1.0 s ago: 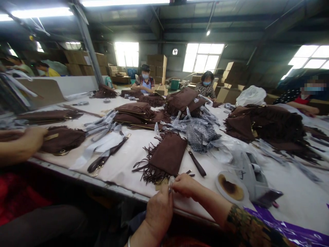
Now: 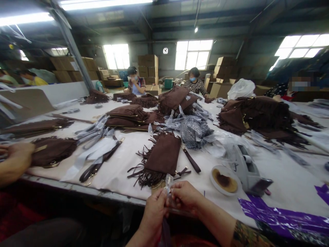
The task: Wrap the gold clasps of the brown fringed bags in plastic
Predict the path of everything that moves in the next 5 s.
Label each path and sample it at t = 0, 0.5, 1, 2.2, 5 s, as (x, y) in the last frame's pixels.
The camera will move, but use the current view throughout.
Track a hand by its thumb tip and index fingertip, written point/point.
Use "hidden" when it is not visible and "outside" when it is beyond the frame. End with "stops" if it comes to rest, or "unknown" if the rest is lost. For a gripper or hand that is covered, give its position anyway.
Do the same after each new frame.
plastic-sleeved strap with gold clasp: (168, 199) (168, 197) (191, 210) (176, 200) hidden
left hand: (168, 188)/(170, 196) (168, 187)/(165, 180) (172, 188)/(174, 193) (176, 189)/(173, 194) unknown
right hand: (170, 194)/(171, 196) (166, 187)/(168, 193) (178, 187)/(179, 190) (179, 195)/(177, 182) (215, 151)/(212, 151)

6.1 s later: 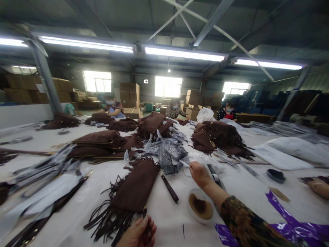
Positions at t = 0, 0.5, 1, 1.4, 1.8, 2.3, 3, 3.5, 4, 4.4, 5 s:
small clear plastic wrapper: (186, 165) (188, 171) (175, 179) (160, 236) (160, 240) outside outside outside outside (152, 241) (144, 231)
right hand: (192, 168)/(190, 170) (191, 175)/(191, 175) (178, 181)/(178, 186) (158, 215)/(162, 227) (159, 230)/(163, 241) (157, 242)/outside (158, 240)/outside (158, 241)/outside (154, 237)/(158, 246) (148, 219)/(152, 230) (135, 214)/(139, 220)

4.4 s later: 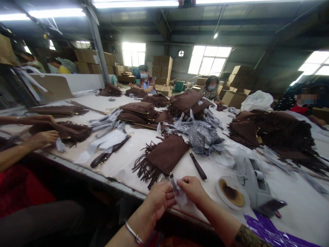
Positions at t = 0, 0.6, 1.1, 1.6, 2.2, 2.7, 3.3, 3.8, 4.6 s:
brown fringed bag: (168, 154) (167, 153) (165, 159) (165, 162) stops
small clear plastic wrapper: (180, 196) (174, 186) (169, 201) (164, 206) (168, 204) (167, 205) (160, 198) (159, 200) (156, 201)
left hand: (175, 182)/(176, 183) (173, 181)/(171, 176) (173, 190)/(173, 196) (168, 189)/(169, 195) (166, 189)/(167, 195) unknown
right hand: (178, 180)/(180, 188) (167, 172)/(170, 177) (168, 182)/(169, 184) (165, 185)/(168, 195) (169, 183)/(171, 192) (166, 186)/(168, 192) (164, 202)/(162, 198) (166, 193)/(161, 197) (164, 197)/(163, 199)

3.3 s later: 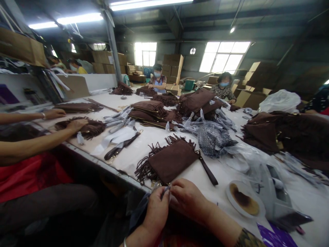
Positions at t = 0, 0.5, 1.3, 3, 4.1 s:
brown fringed bag: (173, 161) (172, 161) (172, 161) (179, 152) (189, 160)
small clear plastic wrapper: (168, 194) (166, 196) (163, 196) (166, 180) hidden
left hand: (169, 190)/(172, 191) (166, 193)/(170, 195) (165, 195)/(168, 197) (167, 180)/(166, 190) (176, 178)/(175, 188)
right hand: (171, 198)/(169, 195) (174, 190)/(168, 193) (171, 194)/(170, 195) (189, 150)/(190, 151) (176, 183)/(178, 186)

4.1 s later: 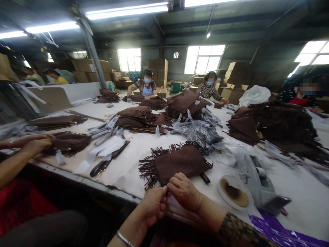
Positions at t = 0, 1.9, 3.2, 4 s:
small clear plastic wrapper: hidden (170, 189) (170, 199) (172, 194)
left hand: (168, 184)/(168, 195) (171, 188)/(170, 196) (166, 201)/(168, 207) (169, 196)/(173, 205)
right hand: (168, 190)/(171, 192) (266, 210)/(272, 222) (173, 199)/(175, 205) (180, 195)/(179, 198)

